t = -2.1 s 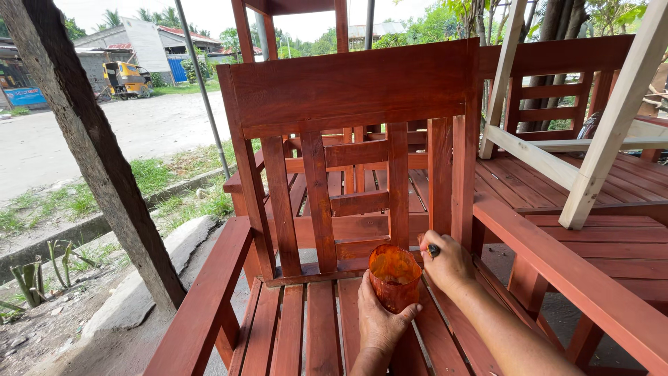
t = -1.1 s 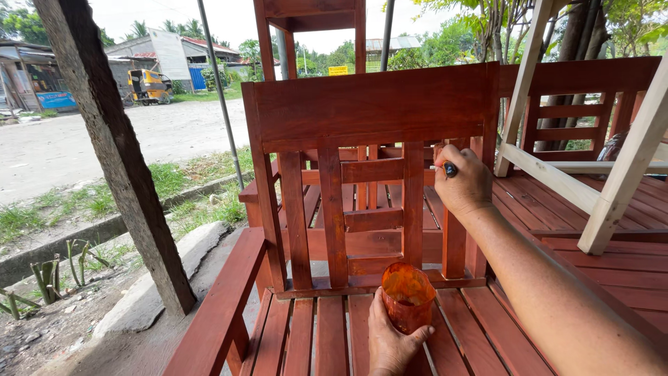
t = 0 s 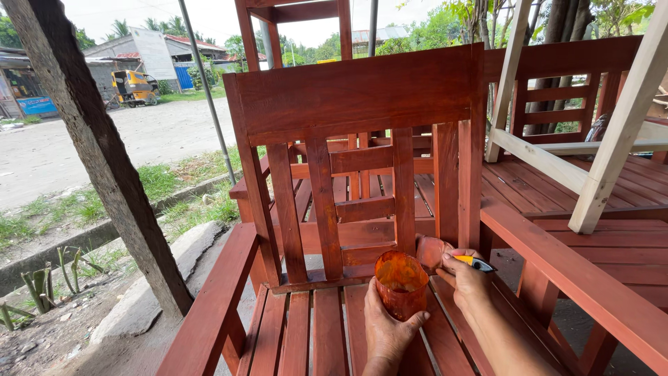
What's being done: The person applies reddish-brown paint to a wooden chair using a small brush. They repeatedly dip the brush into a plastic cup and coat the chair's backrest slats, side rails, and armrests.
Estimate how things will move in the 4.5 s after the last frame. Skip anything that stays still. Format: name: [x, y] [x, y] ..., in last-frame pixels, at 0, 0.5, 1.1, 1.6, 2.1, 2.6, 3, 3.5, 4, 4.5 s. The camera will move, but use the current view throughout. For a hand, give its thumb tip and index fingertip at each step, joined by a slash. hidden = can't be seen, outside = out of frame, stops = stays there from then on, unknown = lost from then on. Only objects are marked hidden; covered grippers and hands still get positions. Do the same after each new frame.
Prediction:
orange-stained plastic cup: [402, 284] [401, 283] [402, 283] [403, 283] [403, 283] [402, 284] [371, 282] stops
paintbrush with yellow and black handle: [451, 257] [451, 161] [451, 149] [461, 178] [452, 145] [445, 252] [434, 271] [429, 172] [420, 118] [426, 241]
left hand: [430, 315]/[372, 276] [430, 313]/[374, 274] [431, 314]/[378, 274] [432, 316]/[377, 275] [431, 315]/[375, 275] [431, 315]/[375, 275] [399, 308]/[343, 276] [400, 309]/[346, 278] stops
right hand: [445, 254]/[455, 250] [445, 160]/[457, 158] [442, 144]/[454, 143] [453, 175]/[464, 174] [440, 144]/[453, 142] [436, 251]/[445, 248] [440, 282]/[441, 282] [434, 177]/[428, 184] [425, 125]/[420, 128] [428, 248]/[422, 254]

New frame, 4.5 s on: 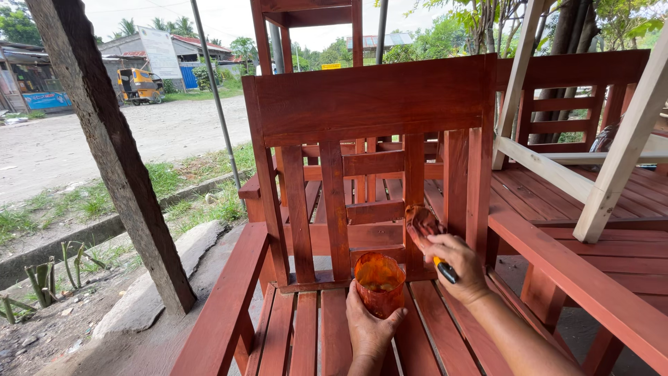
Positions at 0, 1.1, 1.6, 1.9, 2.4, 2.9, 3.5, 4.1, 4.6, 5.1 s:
paintbrush with yellow and black handle: [432, 247] [415, 234] [386, 270] [382, 283] [406, 256] [455, 252] [442, 234] [376, 227] [397, 190] [394, 171]
right hand: [434, 254]/[428, 259] [408, 241]/[411, 238] [391, 276]/[384, 277] [386, 293]/[380, 296] [405, 266]/[407, 262] [453, 251]/[466, 249] [436, 234]/[444, 231] [372, 231]/[375, 233] [394, 189]/[394, 184] [393, 177]/[390, 173]

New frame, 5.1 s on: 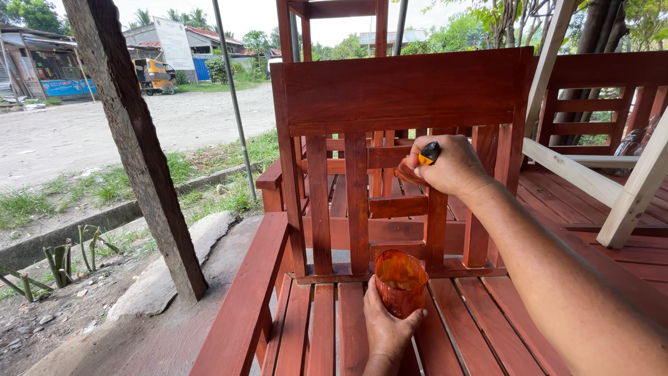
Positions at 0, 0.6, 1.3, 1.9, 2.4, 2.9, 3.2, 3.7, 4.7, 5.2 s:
orange-stained plastic cup: [401, 282] [401, 283] [402, 281] [402, 282] [402, 281] [397, 279] [393, 292] [397, 297] [397, 295] [367, 299]
paintbrush with yellow and black handle: [420, 164] [424, 163] [410, 180] [413, 171] [448, 160] [397, 206] [439, 176] [408, 152] [431, 186] [468, 252]
left hand: [428, 312]/[376, 272] [428, 311]/[373, 274] [428, 311]/[373, 272] [428, 312]/[374, 273] [428, 311]/[375, 272] [425, 307]/[369, 272] [421, 320]/[363, 283] [422, 326]/[363, 287] [423, 326]/[366, 285] [399, 320]/[337, 296]
right hand: [418, 169]/[416, 166] [421, 167]/[422, 160] [403, 179]/[410, 173] [415, 185]/[406, 185] [440, 163]/[443, 156] [389, 206]/[395, 203] [431, 177]/[438, 168] [400, 156]/[404, 147] [425, 181]/[435, 178] [464, 246]/[476, 247]

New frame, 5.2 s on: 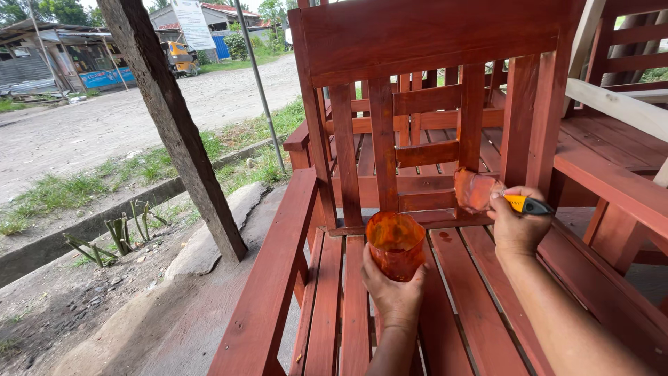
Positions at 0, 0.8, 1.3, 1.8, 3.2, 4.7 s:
orange-stained plastic cup: [396, 245] [343, 266] [338, 265] [345, 263] [359, 265] [405, 254]
paintbrush with yellow and black handle: [499, 198] [378, 241] [367, 248] [449, 233] [550, 231] [559, 186]
left hand: [428, 264]/[367, 244] [374, 285]/[315, 266] [369, 281]/[310, 267] [372, 285]/[315, 263] [389, 288]/[329, 264] [432, 282]/[373, 242]
right hand: [494, 192]/[507, 193] [377, 247]/[375, 241] [364, 249]/[361, 242] [452, 241]/[452, 234] [547, 221]/[563, 225] [556, 180]/[563, 177]

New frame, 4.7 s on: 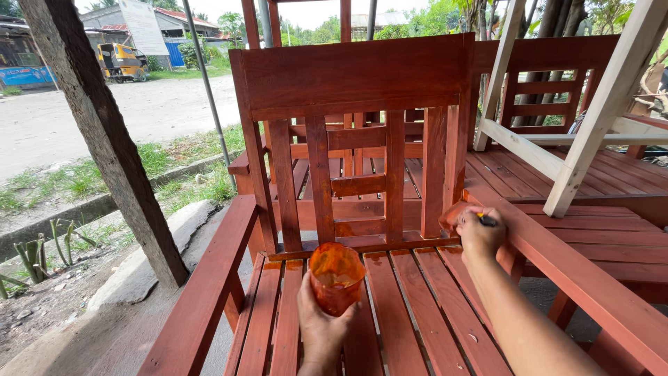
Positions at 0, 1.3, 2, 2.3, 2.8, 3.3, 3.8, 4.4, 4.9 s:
orange-stained plastic cup: [336, 278] [379, 268] [377, 268] [373, 272] [371, 274] [347, 280] [345, 278] [345, 279] [335, 281]
paintbrush with yellow and black handle: [469, 216] [481, 91] [477, 194] [477, 156] [453, 173] [455, 255] [421, 136] [405, 202] [408, 260]
left hand: [359, 304]/[307, 267] [396, 287]/[349, 253] [398, 294]/[349, 258] [394, 298]/[344, 261] [393, 302]/[342, 264] [370, 307]/[320, 271] [365, 304]/[316, 269] [365, 304]/[317, 269] [359, 305]/[308, 272]
right hand: [466, 211]/[472, 208] [488, 76]/[494, 70] [480, 190]/[491, 190] [479, 157]/[490, 157] [454, 173]/[467, 174] [456, 251]/[467, 252] [419, 147]/[421, 143] [403, 219]/[403, 216] [416, 272]/[411, 271]

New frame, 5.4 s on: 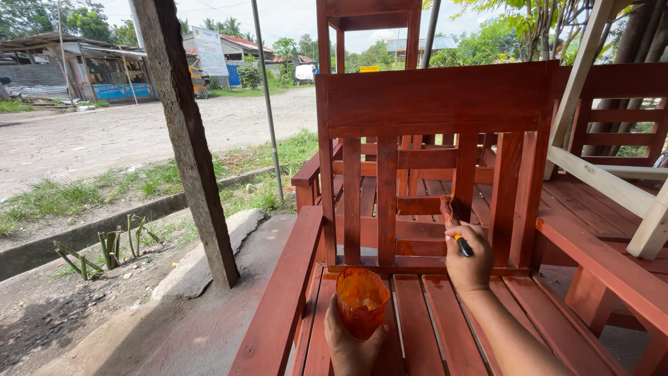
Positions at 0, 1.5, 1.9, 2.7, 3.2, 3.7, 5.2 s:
paintbrush with yellow and black handle: [454, 227] [397, 183] [398, 279] [449, 265] [441, 223] [419, 204] [362, 251]
right hand: [448, 236]/[450, 231] [404, 199]/[394, 199] [408, 298]/[394, 287] [438, 269]/[443, 268] [439, 228]/[444, 228] [413, 207]/[419, 208] [369, 268]/[362, 264]

